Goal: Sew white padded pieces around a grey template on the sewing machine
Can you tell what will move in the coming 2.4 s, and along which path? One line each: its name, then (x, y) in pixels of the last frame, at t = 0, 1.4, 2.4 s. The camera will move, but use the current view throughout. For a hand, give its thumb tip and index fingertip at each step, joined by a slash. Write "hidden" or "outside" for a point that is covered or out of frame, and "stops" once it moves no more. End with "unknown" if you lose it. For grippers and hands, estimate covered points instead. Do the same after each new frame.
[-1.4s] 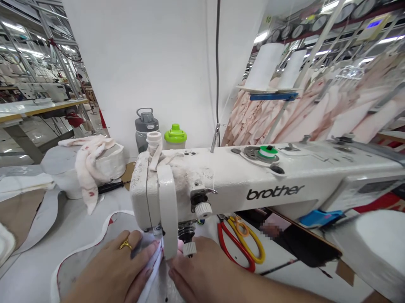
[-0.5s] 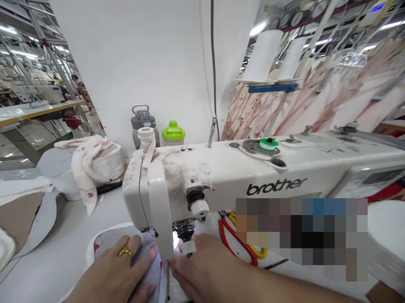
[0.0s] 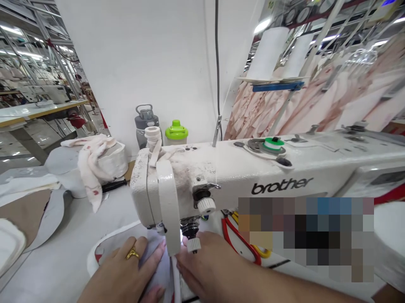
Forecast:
grey template: (134, 257) (129, 275) outside
white padded piece: (133, 257) (133, 292) outside
left hand: (152, 283)/(163, 248) (140, 266)/(149, 242) outside
right hand: (184, 267)/(184, 268) (174, 274)/(174, 266) outside

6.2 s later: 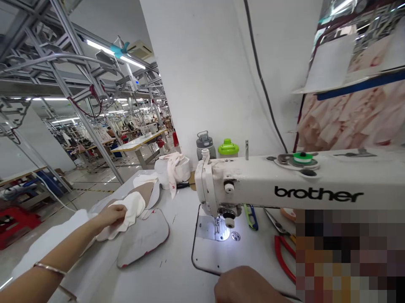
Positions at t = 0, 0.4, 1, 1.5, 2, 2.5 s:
white padded piece: (125, 212) (139, 215) (197, 289) (181, 275) (163, 264) (195, 277)
left hand: (129, 204)/(128, 203) (149, 210)/(148, 221) (172, 269)/(174, 250) (155, 237)/(146, 249) (147, 228)/(136, 239) (199, 264)/(186, 270)
right hand: outside outside (219, 280)/(219, 270) (223, 273)/(229, 280) (228, 269)/(223, 271) (214, 285)/(207, 267)

